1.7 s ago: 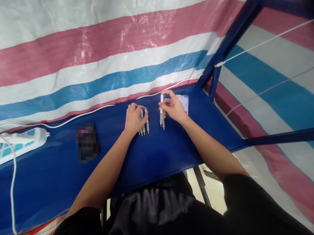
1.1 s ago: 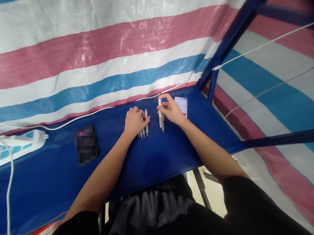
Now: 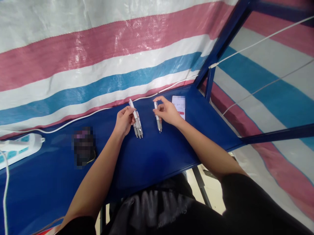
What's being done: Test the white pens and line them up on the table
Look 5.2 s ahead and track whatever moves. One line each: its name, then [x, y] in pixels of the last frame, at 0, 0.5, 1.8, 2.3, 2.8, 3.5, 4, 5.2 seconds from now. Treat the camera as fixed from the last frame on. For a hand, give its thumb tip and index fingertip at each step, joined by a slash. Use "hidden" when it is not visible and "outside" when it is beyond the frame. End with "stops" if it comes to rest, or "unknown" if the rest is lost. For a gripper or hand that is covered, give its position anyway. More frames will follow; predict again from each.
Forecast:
white pen with grey grip: [157, 116] [158, 116] [158, 115] [158, 117] [157, 114] [157, 123] stops
left hand: [136, 109]/[135, 111] [132, 109]/[132, 107] [136, 110]/[135, 108] [136, 110]/[135, 108] [136, 110]/[134, 108] [134, 110]/[133, 104] [135, 110]/[133, 104] [134, 104]/[132, 107]
right hand: [153, 111]/[153, 102] [153, 111]/[152, 103] [154, 109]/[154, 101] [153, 109]/[153, 102] [152, 109]/[153, 100] [152, 115]/[150, 108] [154, 116]/[147, 115] [145, 111]/[150, 112]

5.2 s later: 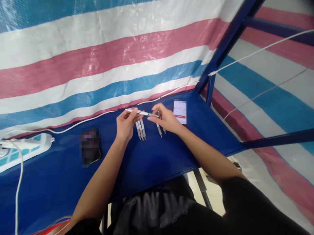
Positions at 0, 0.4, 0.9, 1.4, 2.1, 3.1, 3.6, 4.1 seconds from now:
white pen with grey grip: [143, 113] [143, 118] [149, 115] [151, 111] [148, 117] [147, 117] stops
left hand: [138, 108]/[136, 110] [137, 116]/[134, 116] [142, 121]/[144, 122] [139, 119]/[141, 121] [138, 118]/[139, 120] [136, 116]/[136, 116] [138, 118]/[136, 118] [139, 118]/[136, 118]
right hand: [148, 115]/[153, 115] [149, 113]/[153, 122] [154, 108]/[153, 105] [161, 100]/[161, 95] [151, 113]/[157, 115] [150, 116]/[155, 120] [151, 113]/[157, 118] [151, 113]/[157, 119]

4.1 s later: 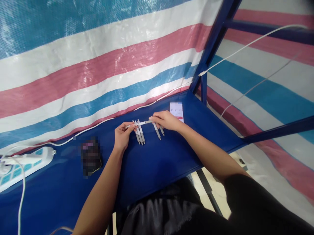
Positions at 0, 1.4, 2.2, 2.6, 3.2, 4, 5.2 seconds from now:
white pen with grey grip: [142, 123] [146, 122] [146, 120] [149, 123] [150, 125] [150, 127] [153, 128]
left hand: [136, 124]/[134, 123] [146, 112]/[142, 107] [147, 110]/[143, 106] [150, 113]/[147, 109] [153, 117]/[149, 111] [152, 117]/[145, 114] [153, 118]/[150, 115]
right hand: [147, 117]/[154, 123] [150, 110]/[154, 119] [154, 109]/[159, 116] [154, 111]/[158, 117] [154, 114]/[158, 119] [153, 127]/[153, 121] [155, 123]/[157, 120]

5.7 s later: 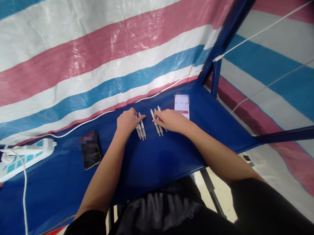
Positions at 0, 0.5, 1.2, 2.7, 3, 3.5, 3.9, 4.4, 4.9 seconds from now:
white pen with grey grip: [143, 127] [145, 115] [159, 96] [142, 121] [140, 117] [141, 115] [147, 111] [148, 105] [146, 110]
left hand: [143, 115]/[136, 116] [139, 102]/[136, 106] [155, 119]/[156, 116] [133, 112]/[134, 116] [129, 110]/[131, 114] [128, 110]/[130, 114] [140, 117]/[139, 118] stops
right hand: [154, 120]/[157, 119] [143, 122]/[152, 124] [157, 103]/[159, 112] [145, 123]/[153, 125] [148, 118]/[153, 118] [149, 114]/[154, 117] [155, 101]/[158, 100] [160, 94]/[163, 94] [154, 103]/[156, 102]

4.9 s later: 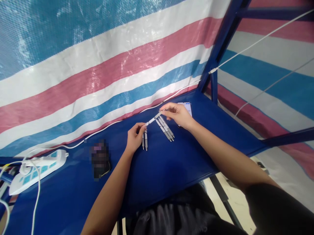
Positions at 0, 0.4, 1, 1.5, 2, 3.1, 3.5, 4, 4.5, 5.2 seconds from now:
white pen with grey grip: [154, 119] [154, 121] [152, 122] [146, 124] [156, 119] [154, 125] [156, 126] [157, 128] stops
left hand: [145, 125]/[146, 126] [144, 124]/[144, 125] [142, 123]/[142, 124] [139, 118]/[133, 114] [152, 112]/[144, 108] [157, 120]/[149, 112] [157, 120]/[149, 114] stops
right hand: [160, 112]/[161, 111] [157, 117]/[163, 116] [156, 121]/[162, 123] [152, 128]/[161, 135] [152, 126]/[161, 134] [159, 116]/[162, 116] [163, 115]/[159, 114] [161, 113]/[160, 115] [160, 114]/[160, 117] [160, 115]/[159, 119]

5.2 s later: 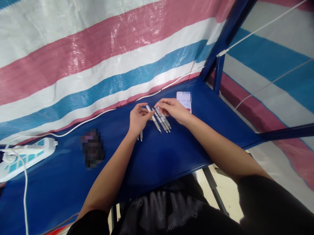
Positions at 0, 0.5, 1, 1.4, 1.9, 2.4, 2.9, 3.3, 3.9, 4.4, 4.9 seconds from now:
white pen with grey grip: [154, 119] [154, 122] [155, 124] stops
white pen with grey grip: [141, 136] [141, 136] [141, 136] [141, 136] [139, 128] [139, 120] [144, 111] [147, 110] [146, 121] [138, 116] [135, 115]
left hand: [155, 111]/[147, 104] [157, 115]/[149, 104] [159, 117]/[150, 108] [147, 110]/[141, 106] [142, 112]/[139, 115] [134, 104]/[133, 111] [132, 98]/[134, 103] [136, 98]/[137, 102] [136, 118]/[137, 115] [131, 112]/[133, 114] [130, 112]/[131, 114]
right hand: [157, 104]/[156, 108] [156, 104]/[156, 108] [155, 104]/[155, 109] [156, 105]/[156, 109] [151, 119]/[153, 121] [150, 121]/[156, 123] [146, 115]/[156, 124] [148, 114]/[155, 119] [144, 123]/[153, 131] [147, 117]/[153, 123] [148, 114]/[155, 117]

